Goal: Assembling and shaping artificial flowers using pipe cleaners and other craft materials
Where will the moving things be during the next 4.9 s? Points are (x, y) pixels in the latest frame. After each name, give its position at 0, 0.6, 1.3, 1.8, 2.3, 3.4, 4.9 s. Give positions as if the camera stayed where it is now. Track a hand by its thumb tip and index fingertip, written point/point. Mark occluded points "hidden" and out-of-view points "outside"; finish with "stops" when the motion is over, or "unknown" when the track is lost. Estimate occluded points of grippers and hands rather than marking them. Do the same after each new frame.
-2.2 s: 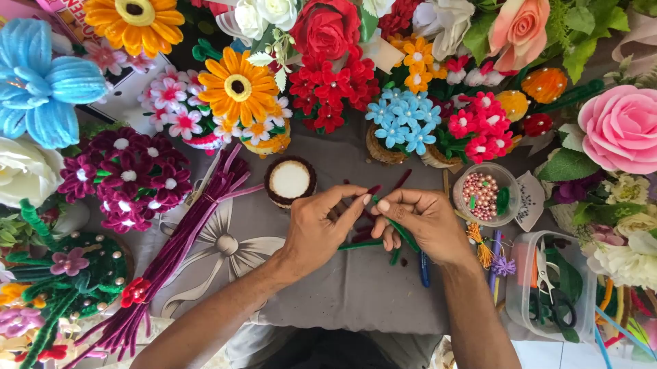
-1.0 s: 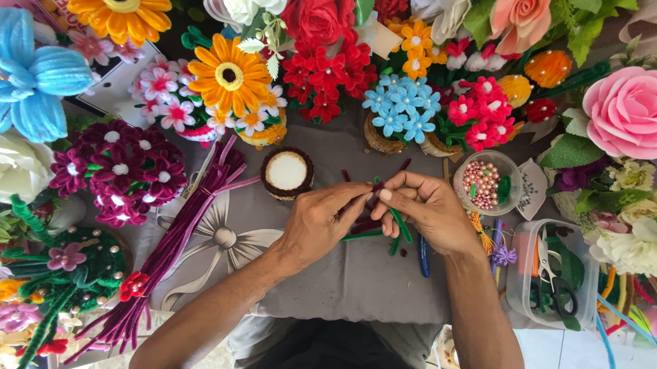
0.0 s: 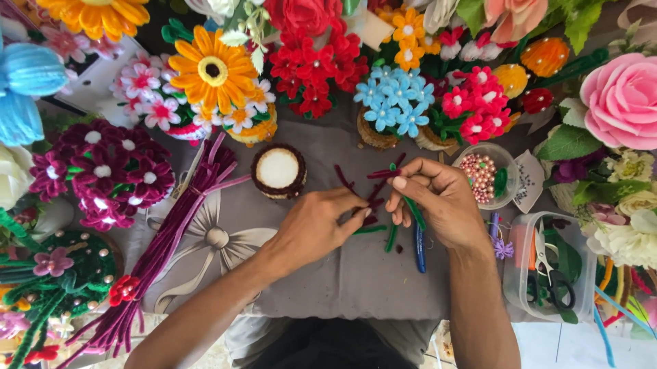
green pipe cleaner stem with maroon petals: (402, 195) (390, 200) (380, 207) (387, 203) (388, 203) (385, 203) (405, 190)
short maroon pipe cleaner piece: (368, 218) (355, 171) (349, 169) (367, 173) (373, 176) hidden hidden
left hand: (364, 210)/(366, 214) (352, 184)/(353, 179) (349, 173)/(343, 155) (360, 185)/(356, 178) (364, 186)/(366, 175) (360, 187)/(361, 181) (366, 219)/(368, 226)
right hand: (396, 179)/(393, 182) (380, 190)/(379, 196) (366, 193)/(362, 203) (373, 184)/(366, 195) (377, 184)/(369, 191) (373, 188)/(365, 196) (400, 176)/(394, 184)

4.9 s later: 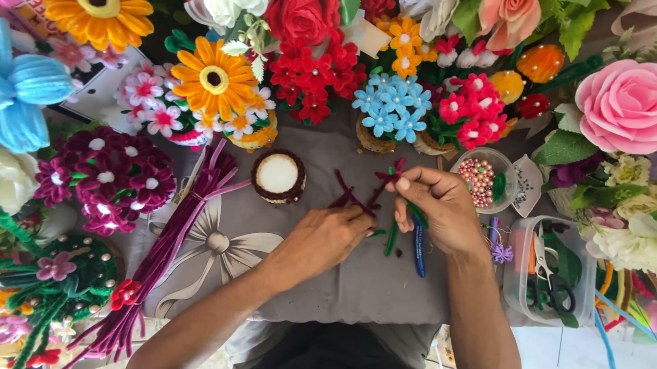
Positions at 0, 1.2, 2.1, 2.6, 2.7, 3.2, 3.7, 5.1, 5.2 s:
green pipe cleaner stem with maroon petals: (402, 195) (381, 190) (386, 189) (382, 187) (377, 191) (372, 194) (373, 193) stops
short maroon pipe cleaner piece: (361, 209) (348, 178) (368, 194) (353, 176) (351, 175) (357, 183) hidden hidden hidden
left hand: (365, 223)/(366, 230) (344, 181)/(342, 171) (366, 206)/(368, 190) (354, 189)/(350, 180) (351, 186)/(349, 178) (351, 188)/(354, 183) (353, 192)/(358, 186) (356, 197)/(363, 191) (356, 201)/(361, 191)
right hand: (398, 181)/(392, 188) (372, 185)/(370, 193) (377, 182)/(377, 191) (378, 183)/(374, 193) (373, 188)/(369, 198) (368, 192)/(361, 204) (373, 188)/(367, 200) (375, 188)/(370, 205) (375, 189)/(372, 207)

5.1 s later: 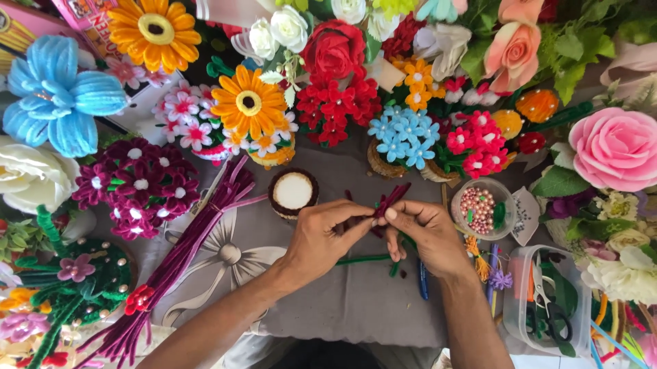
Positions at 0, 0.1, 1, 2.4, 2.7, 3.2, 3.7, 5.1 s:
green pipe cleaner stem with maroon petals: (386, 217) (387, 217) (385, 223) (377, 214) (378, 211) (378, 211) (380, 208) (378, 206)
left hand: (368, 217)/(375, 211) (368, 221)/(374, 212) (379, 231)/(380, 210) (373, 216)/(374, 204) (368, 213)/(374, 198) (367, 213)/(375, 199) (371, 211)/(371, 198) (364, 203)/(373, 194)
right hand: (385, 210)/(380, 226) (386, 211)/(382, 228) (382, 225)/(381, 240) (378, 217)/(374, 229) (378, 213)/(378, 198) (370, 215)/(375, 198) (374, 210)/(377, 198) (380, 206)/(375, 197)

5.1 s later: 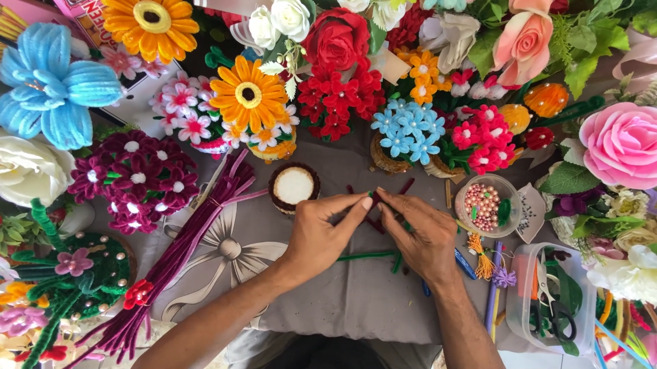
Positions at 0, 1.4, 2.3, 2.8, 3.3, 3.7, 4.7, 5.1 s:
green pipe cleaner stem with maroon petals: (380, 203) (379, 208) (376, 208) (373, 216) (372, 224) (371, 227) (366, 221) (370, 215)
left hand: (366, 201)/(375, 191) (372, 211)/(374, 196) (365, 209)/(374, 202) (367, 218)/(377, 215) (363, 216)/(376, 210) (365, 219)/(378, 216) (363, 213)/(376, 213) (364, 212)/(377, 212)
right hand: (382, 203)/(377, 194) (380, 209)/(378, 195) (375, 216)/(373, 198) (368, 220)/(367, 205) (381, 216)/(373, 210) (378, 220)/(376, 215) (371, 226)/(376, 198) (366, 229)/(373, 201)

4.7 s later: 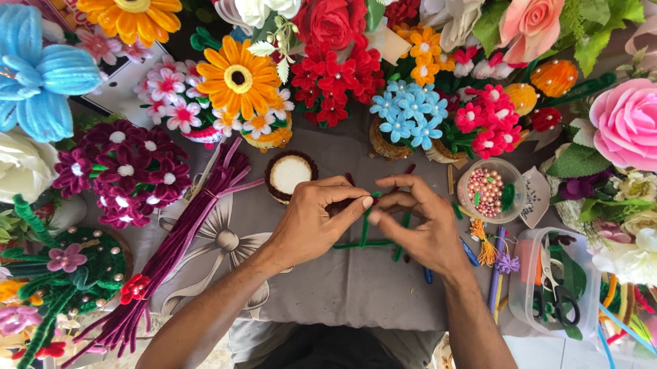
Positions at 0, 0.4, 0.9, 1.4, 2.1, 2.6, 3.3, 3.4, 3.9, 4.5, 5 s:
left hand: (363, 202)/(377, 201) (364, 201)/(378, 200) (366, 203)/(376, 202) (361, 201)/(371, 204) (359, 199)/(366, 205) (357, 200)/(362, 208) (356, 209)/(365, 206) (354, 212)/(361, 212) (351, 213)/(362, 218) (355, 218)/(361, 225) (356, 216)/(359, 222)
right hand: (372, 215)/(376, 186) (367, 218)/(374, 189) (369, 211)/(372, 197) (377, 212)/(375, 197) (375, 206)/(368, 198) (377, 204)/(367, 196) (380, 209)/(369, 205) (380, 210)/(371, 207) (374, 217)/(368, 214) (372, 215)/(373, 221) (371, 213)/(376, 224)

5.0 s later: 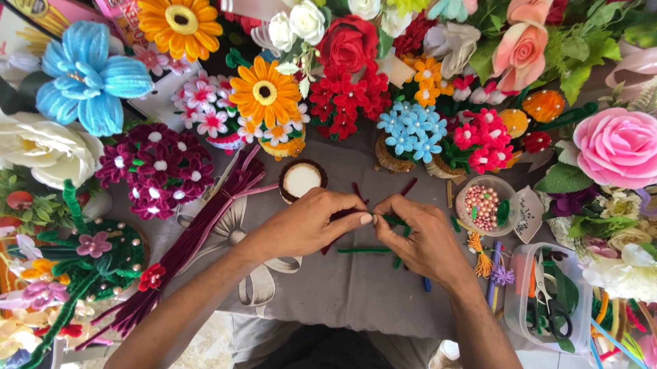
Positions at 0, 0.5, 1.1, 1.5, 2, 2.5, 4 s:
right hand: (375, 216)/(379, 226) (376, 219)/(379, 229) (372, 225)/(370, 216) (374, 223)/(369, 219) (376, 222)/(370, 219) (374, 221)/(373, 218) (380, 217)/(371, 210)

